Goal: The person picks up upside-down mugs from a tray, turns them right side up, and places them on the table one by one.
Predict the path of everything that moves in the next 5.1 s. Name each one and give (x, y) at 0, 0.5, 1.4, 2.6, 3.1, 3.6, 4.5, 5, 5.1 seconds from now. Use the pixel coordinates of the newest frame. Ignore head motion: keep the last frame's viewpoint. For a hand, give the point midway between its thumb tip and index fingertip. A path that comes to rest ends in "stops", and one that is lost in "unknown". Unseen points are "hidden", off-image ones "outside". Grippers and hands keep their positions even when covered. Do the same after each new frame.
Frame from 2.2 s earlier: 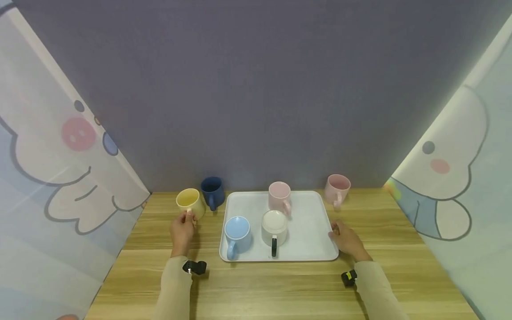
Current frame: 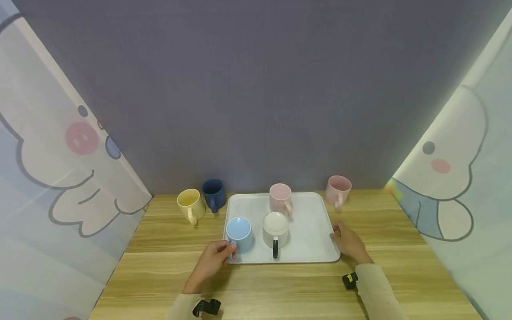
light blue mug: (239, 235) (239, 231) (238, 224) (242, 203) (247, 200) (250, 198) (251, 197) (257, 197) (258, 197)
left hand: (234, 256) (232, 250) (228, 238) (231, 215) (235, 216) (237, 215) (238, 214) (244, 213) (247, 214)
right hand: (336, 235) (336, 235) (336, 235) (336, 235) (336, 235) (336, 236) (336, 236) (309, 225) (297, 223)

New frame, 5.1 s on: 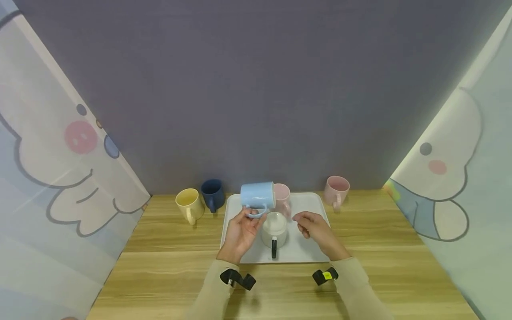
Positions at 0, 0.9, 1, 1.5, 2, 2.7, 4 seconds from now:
light blue mug: (258, 197) (266, 198) (266, 198) (271, 196) (295, 195) (329, 204) (354, 212)
left hand: (246, 213) (257, 218) (257, 218) (264, 223) (224, 228) (219, 235) (220, 236)
right hand: (296, 222) (278, 216) (279, 215) (283, 216) (304, 217) (339, 223) (359, 228)

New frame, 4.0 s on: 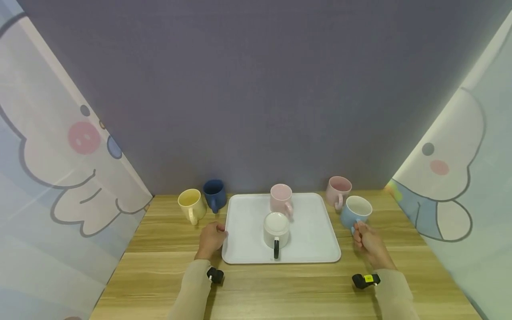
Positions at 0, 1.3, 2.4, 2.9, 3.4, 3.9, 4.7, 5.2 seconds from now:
right hand: (361, 229) (360, 226) (298, 211) (288, 211) (290, 212) (292, 211) (288, 203) (285, 202)

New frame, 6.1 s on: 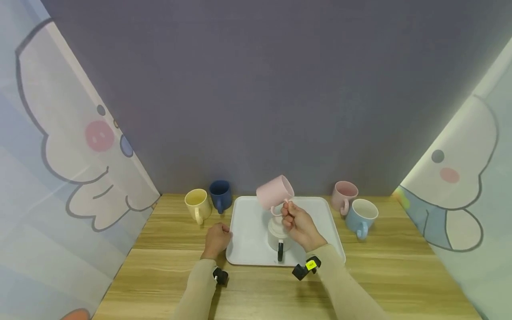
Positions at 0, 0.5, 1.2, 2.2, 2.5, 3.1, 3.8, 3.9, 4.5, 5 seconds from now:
light pink mug: (275, 193) (277, 191) (275, 190) (270, 191) (268, 191) (245, 191) (218, 212) (217, 214) (212, 220) (212, 221)
left hand: (227, 237) (226, 237) (243, 221) (263, 210) (262, 210) (240, 212) (210, 229) (208, 230) (203, 236) (204, 237)
right hand: (288, 205) (290, 205) (288, 205) (283, 207) (281, 209) (306, 210) (338, 231) (339, 232) (341, 236) (341, 237)

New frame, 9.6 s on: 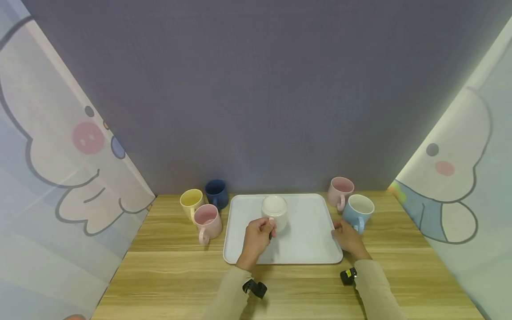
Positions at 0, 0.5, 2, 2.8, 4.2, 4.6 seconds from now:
white mug with black handle: (274, 213) (272, 206) (272, 199) (271, 199) (277, 200) (281, 201)
left hand: (275, 229) (273, 220) (261, 212) (259, 214) (266, 215) (270, 218)
right hand: (338, 234) (337, 233) (337, 234) (337, 234) (287, 220) (291, 220)

